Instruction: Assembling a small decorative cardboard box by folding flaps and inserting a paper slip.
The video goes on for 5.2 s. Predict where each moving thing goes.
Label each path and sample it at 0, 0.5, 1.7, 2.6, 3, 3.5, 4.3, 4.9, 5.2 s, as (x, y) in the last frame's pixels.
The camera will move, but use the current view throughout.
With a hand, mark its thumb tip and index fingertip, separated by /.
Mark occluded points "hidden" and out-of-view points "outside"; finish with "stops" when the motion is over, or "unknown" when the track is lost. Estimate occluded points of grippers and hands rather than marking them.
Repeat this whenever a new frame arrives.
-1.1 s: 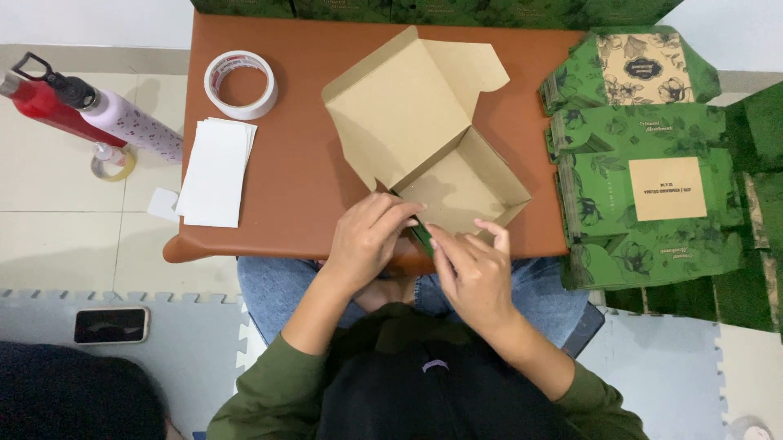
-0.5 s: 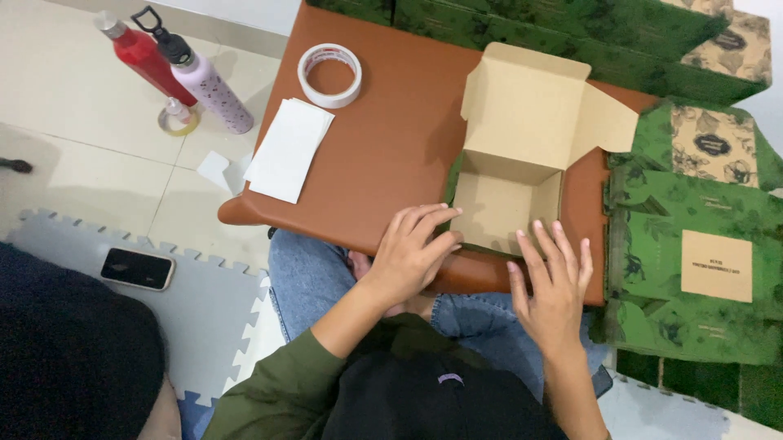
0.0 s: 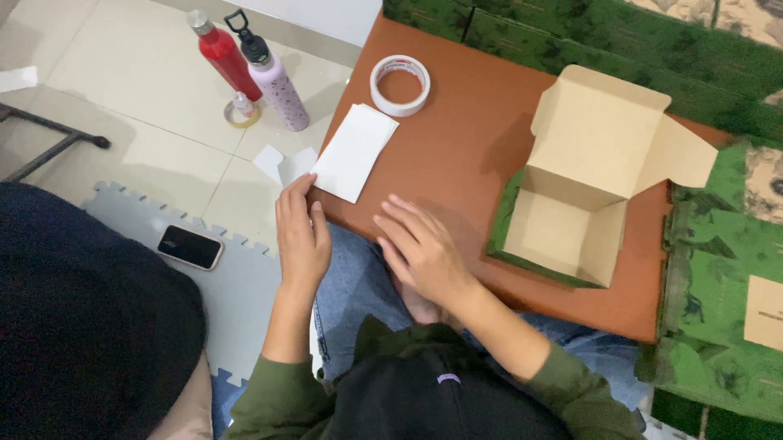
green and tan floral cardboard box: (585, 189) (585, 189) (585, 189) (585, 189) (574, 182) (591, 176) (591, 209) (579, 230) (581, 233)
white paper slip: (355, 154) (352, 148) (555, 225) (543, 224) (545, 227) (548, 217) (548, 217) hidden hidden
left hand: (314, 205)/(315, 175) (314, 198)/(312, 165) (522, 216)/(538, 203) (500, 217)/(501, 217) (520, 231)/(507, 221) (541, 152)/(530, 152) (505, 193)/(521, 150) (475, 242)/(510, 184) (475, 242)/(513, 183)
right hand: (379, 238)/(373, 217) (339, 188)/(341, 186) (599, 249)/(589, 242) (580, 226)/(583, 224) (644, 198)/(652, 186) (544, 237)/(543, 248) (635, 237)/(648, 223) (610, 280)/(614, 229) (613, 281)/(612, 231)

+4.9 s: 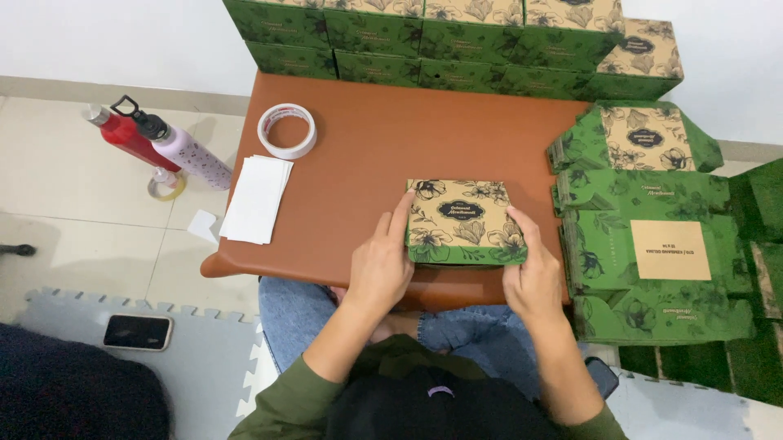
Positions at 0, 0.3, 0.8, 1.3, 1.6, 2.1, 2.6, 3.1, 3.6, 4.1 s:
green and tan floral cardboard box: (462, 221) (464, 223) (471, 225) (475, 226) (477, 226) (473, 225) (470, 225) (465, 224) (452, 228) (454, 225)
left hand: (397, 253)/(411, 192) (396, 253)/(412, 190) (400, 246)/(417, 190) (408, 247)/(420, 189) (411, 244)/(422, 190) (409, 247)/(420, 187) (403, 242)/(405, 185) (415, 246)/(414, 198) (400, 239)/(391, 187) (407, 257)/(421, 214)
right hand: (521, 253)/(509, 207) (523, 253)/(507, 210) (537, 244)/(520, 196) (538, 257)/(527, 201) (542, 243)/(528, 196) (522, 256)/(521, 207) (534, 268)/(517, 207) (530, 269)/(513, 205) (525, 266)/(510, 208) (525, 261)/(514, 215)

